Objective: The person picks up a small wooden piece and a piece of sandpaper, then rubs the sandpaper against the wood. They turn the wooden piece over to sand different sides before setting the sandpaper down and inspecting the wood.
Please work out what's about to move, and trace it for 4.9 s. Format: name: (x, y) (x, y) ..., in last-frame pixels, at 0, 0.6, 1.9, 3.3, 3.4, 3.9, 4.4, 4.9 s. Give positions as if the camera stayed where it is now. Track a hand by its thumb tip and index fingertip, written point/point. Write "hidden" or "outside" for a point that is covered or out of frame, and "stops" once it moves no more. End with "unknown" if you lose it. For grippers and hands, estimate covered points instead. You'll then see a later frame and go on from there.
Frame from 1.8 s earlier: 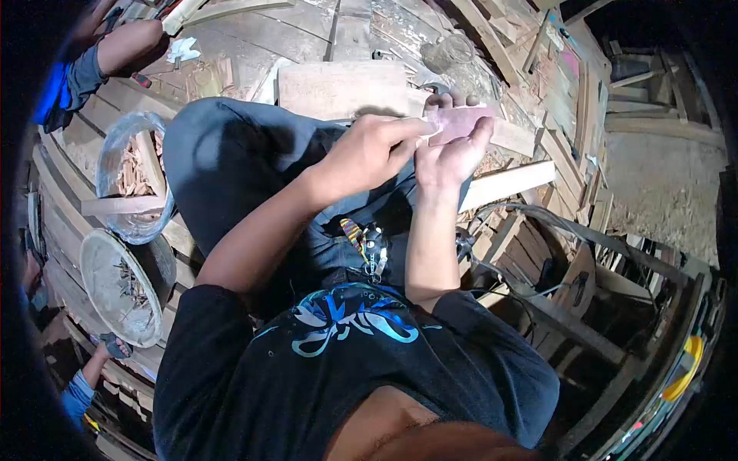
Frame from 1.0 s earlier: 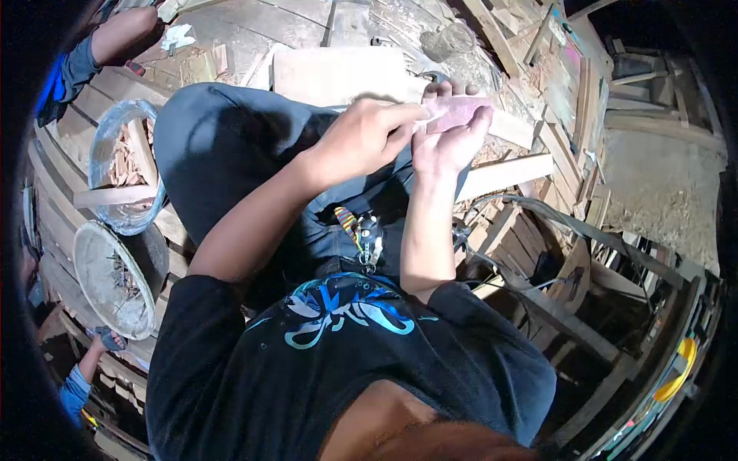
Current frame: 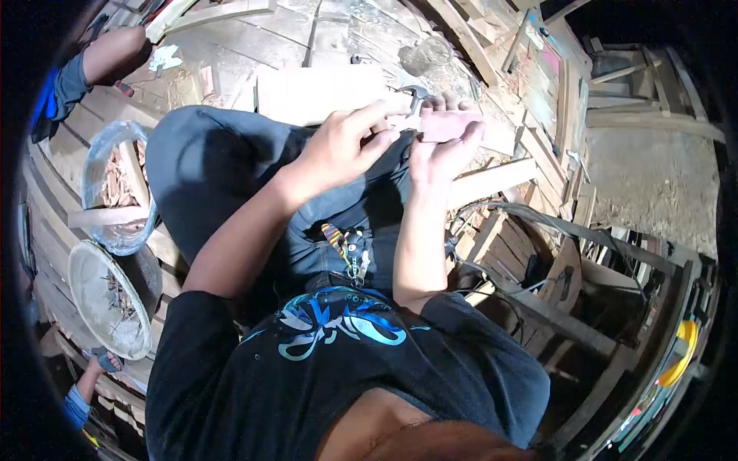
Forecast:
pink sandpaper: (450, 124) (447, 119) (435, 115) (431, 104) (429, 103) (425, 108) stops
left hand: (388, 135)/(400, 119) (391, 129)/(398, 117) (388, 117)/(377, 138) (392, 123)/(381, 135) (392, 116)/(377, 132) (392, 122)/(368, 135) (392, 123)/(367, 139) (393, 127)/(372, 139)
right hand: (482, 120)/(461, 102) (422, 113)/(446, 92) (462, 103)/(443, 87) (470, 98)/(447, 81) (466, 97)/(441, 81) (464, 102)/(438, 87) stops

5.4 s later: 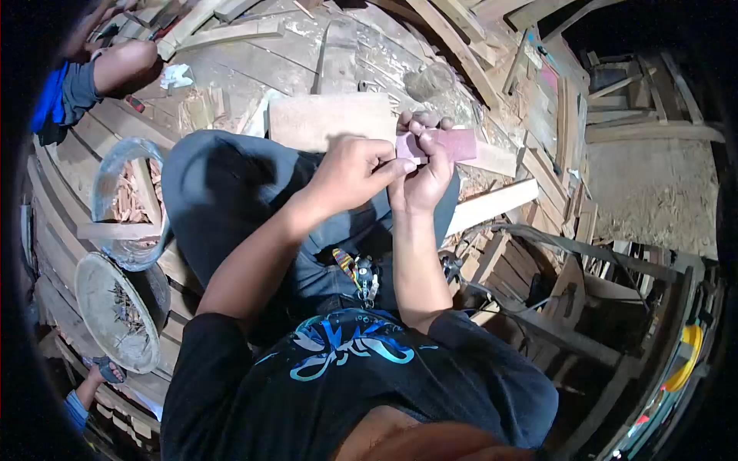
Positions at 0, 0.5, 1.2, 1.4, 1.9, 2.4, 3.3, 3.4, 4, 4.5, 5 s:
pink sandpaper: (439, 145) (449, 143) (445, 155) (453, 164) (454, 154) (444, 147) (378, 114) (360, 117) (374, 106) stops
small wooden peg: (413, 163) (418, 161) (407, 164) (419, 173) (414, 167) (413, 156) (349, 110) (346, 114) (354, 116) (361, 117) (365, 112)
left hand: (406, 168)/(378, 165) (403, 166)/(388, 174) (411, 161)/(393, 186) (416, 175)/(398, 194) (407, 170)/(392, 175) (403, 160)/(392, 166) (347, 111)/(334, 114) (345, 114)/(331, 120) (349, 111)/(346, 113) (363, 117)/(360, 112) (362, 112)/(359, 104)
right hand: (423, 136)/(444, 119) (432, 137)/(457, 117) (418, 151)/(446, 133) (445, 147)/(458, 142) (438, 140)/(455, 133) (471, 142)/(452, 129) (372, 103)/(386, 91) (364, 118)/(383, 95) (364, 118)/(360, 111) (360, 124)/(358, 117) (376, 115)/(371, 110)

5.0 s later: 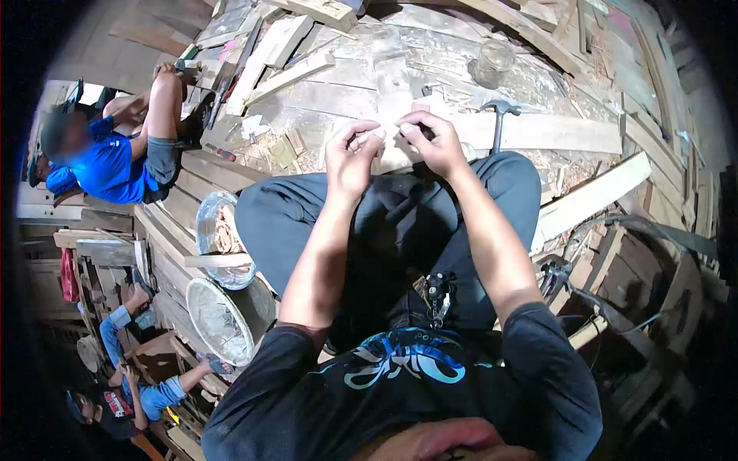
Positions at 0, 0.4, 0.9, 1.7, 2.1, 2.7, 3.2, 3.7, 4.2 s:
small wooden peg: (389, 130) (392, 132) (392, 132) (395, 135) (399, 139) (399, 138) (401, 139) (381, 131) (380, 130)
left hand: (382, 132)/(378, 124) (385, 133)/(387, 126) (381, 135)/(379, 124) (381, 144)/(380, 132) (393, 146)/(388, 135) (390, 140)/(385, 132) (390, 144)/(388, 138) (374, 132)/(373, 125) (370, 128)/(372, 123)
right hand: (403, 129)/(399, 124) (403, 130)/(399, 125) (403, 126)/(401, 121) (406, 132)/(404, 127) (411, 129)/(409, 121) (410, 129)/(408, 122) (413, 130)/(412, 126) (446, 105)/(444, 98) (449, 104)/(447, 103)

